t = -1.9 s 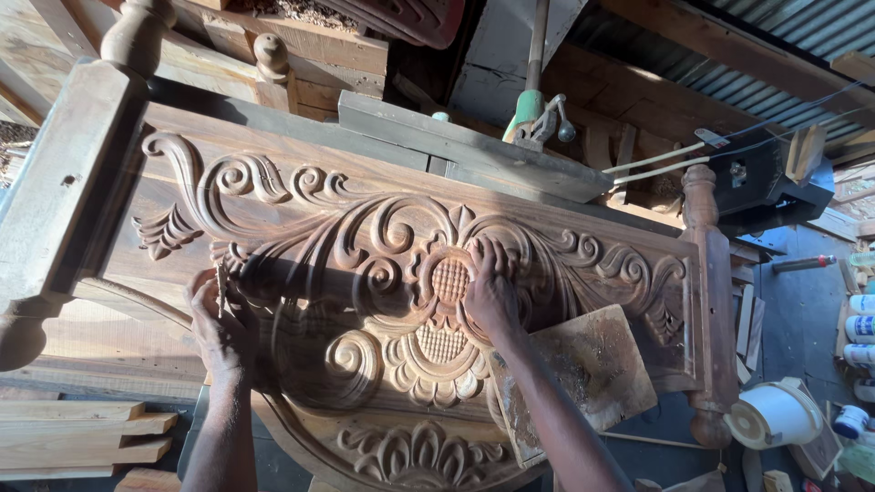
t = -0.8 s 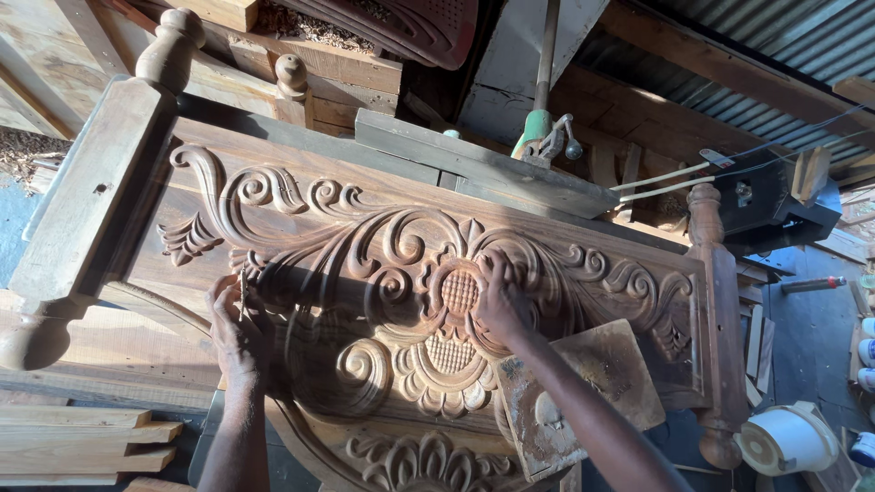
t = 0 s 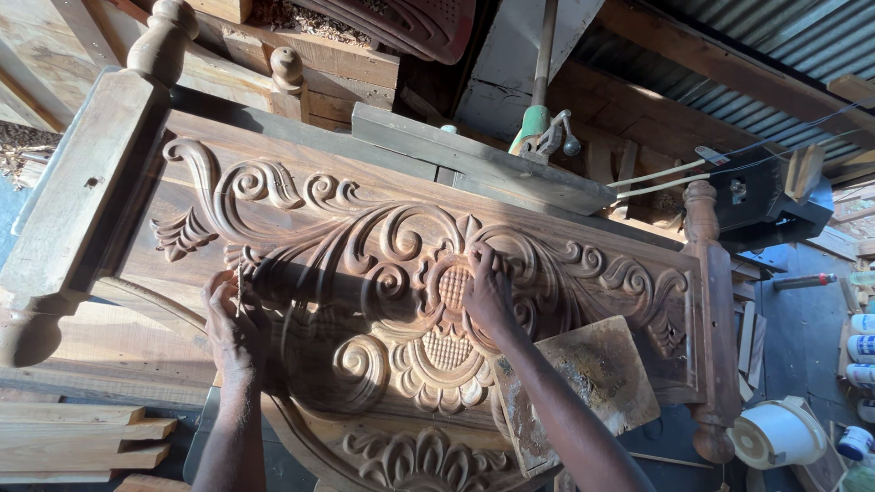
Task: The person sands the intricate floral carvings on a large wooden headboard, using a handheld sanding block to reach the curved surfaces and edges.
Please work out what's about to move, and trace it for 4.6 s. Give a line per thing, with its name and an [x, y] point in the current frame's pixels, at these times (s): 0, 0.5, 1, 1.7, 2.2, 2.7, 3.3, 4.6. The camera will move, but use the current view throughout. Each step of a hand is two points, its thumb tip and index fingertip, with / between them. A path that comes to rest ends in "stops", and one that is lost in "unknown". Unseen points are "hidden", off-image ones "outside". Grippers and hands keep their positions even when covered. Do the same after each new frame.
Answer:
right hand: [475, 283]/[479, 247] [483, 275]/[483, 254] [481, 273]/[477, 249] [483, 273]/[498, 229] [477, 278]/[486, 239] [499, 276]/[497, 241] [508, 256]/[488, 237] [515, 275]/[482, 248]

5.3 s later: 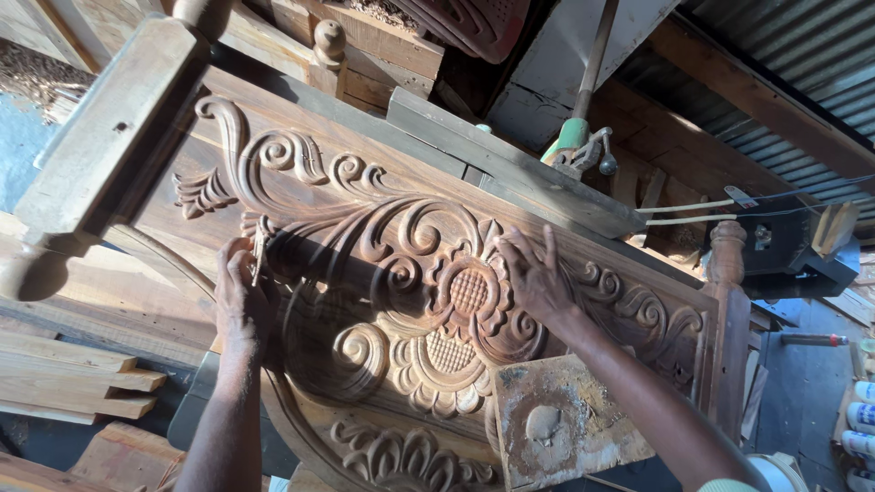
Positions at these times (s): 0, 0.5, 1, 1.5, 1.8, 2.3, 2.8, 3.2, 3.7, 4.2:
right hand: [522, 272]/[501, 235] [507, 276]/[499, 238] [524, 265]/[505, 239] [523, 277]/[505, 248] [504, 274]/[484, 254] [514, 265]/[482, 261] [504, 273]/[479, 263] [538, 263]/[494, 259] [488, 276]/[498, 231] [524, 304]/[483, 263]

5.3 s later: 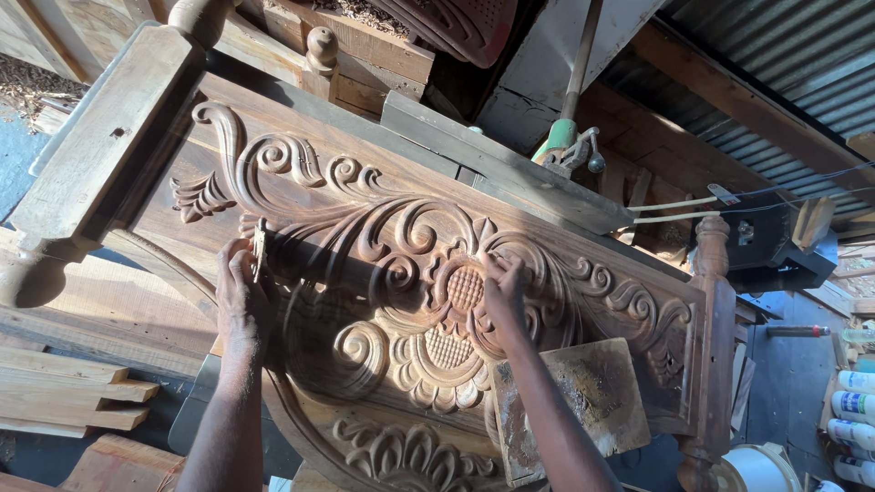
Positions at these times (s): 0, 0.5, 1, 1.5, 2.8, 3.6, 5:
blue putty scraper: [258, 250] [259, 251] [258, 250] [255, 251] [258, 250] [247, 248] [243, 241]
left hand: [262, 265]/[248, 247] [262, 265]/[248, 249] [261, 270]/[249, 248] [260, 268]/[245, 248] [257, 269]/[247, 244] [251, 272]/[238, 247] [249, 251]/[238, 242]
right hand: [490, 280]/[507, 263] [485, 274]/[497, 234] [470, 280]/[496, 239] [491, 281]/[504, 245] [466, 289]/[471, 247] [467, 291]/[480, 243] [559, 463]/[554, 420]

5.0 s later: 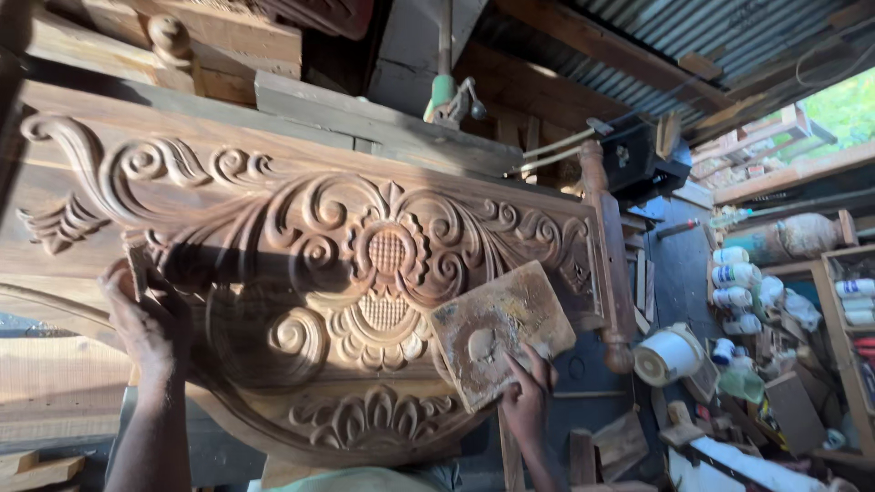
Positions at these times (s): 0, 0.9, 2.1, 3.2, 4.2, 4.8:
left hand: [148, 277]/[132, 271] [158, 278]/[142, 277] [158, 286]/[138, 276] [160, 288]/[141, 274] [160, 294]/[136, 275] [163, 287]/[139, 271]
right hand: [517, 384]/[504, 349] [512, 383]/[499, 361] [396, 236]/[385, 215] [407, 230]/[390, 217] [412, 232]/[402, 228] [422, 240]/[384, 225]

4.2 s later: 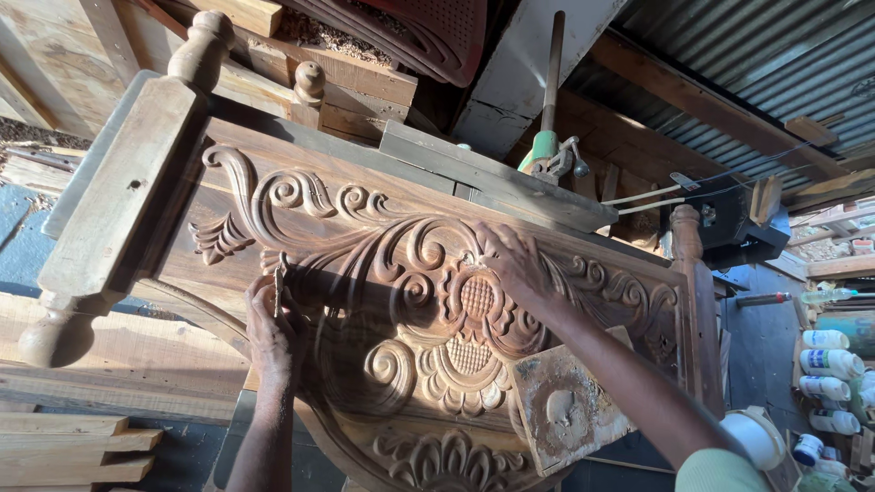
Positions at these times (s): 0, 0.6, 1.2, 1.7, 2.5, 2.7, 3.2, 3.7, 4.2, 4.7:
right hand: [498, 273]/[489, 268] [508, 282]/[473, 262] [501, 281]/[472, 257] [504, 264]/[485, 271] [497, 275]/[477, 262] [479, 290]/[468, 263] [495, 279]/[485, 256] [496, 280]/[476, 260] [470, 280]/[460, 254] [490, 276]/[461, 248]

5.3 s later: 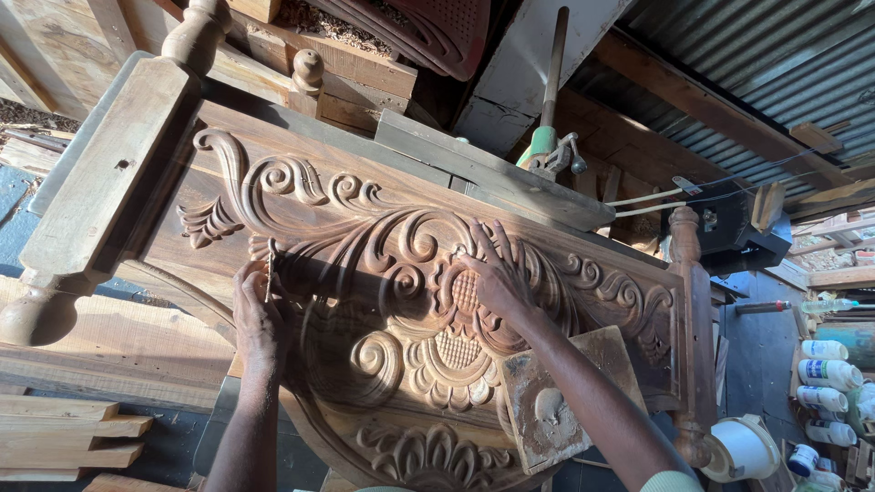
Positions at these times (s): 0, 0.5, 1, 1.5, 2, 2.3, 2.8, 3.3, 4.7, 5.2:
blue putty scraper: [269, 271] [270, 272] [269, 271] [275, 270] [267, 265] [259, 256] [285, 276] [284, 289] stops
left hand: [269, 289]/[263, 271] [268, 288]/[260, 270] [266, 287]/[260, 269] [278, 293]/[264, 269] [273, 286]/[266, 262] [270, 269]/[253, 261] [267, 271]/[276, 281] [216, 200]/[202, 192] [200, 172]/[155, 160] [199, 173]/[153, 183]
right hand: [490, 278]/[463, 259] [477, 272]/[451, 251] [479, 262]/[456, 247] [489, 244]/[473, 245] [567, 411]/[555, 379] [566, 449]/[573, 407] [566, 432]/[570, 392] [548, 369]/[534, 347] [487, 235]/[473, 231] [474, 275]/[449, 232]

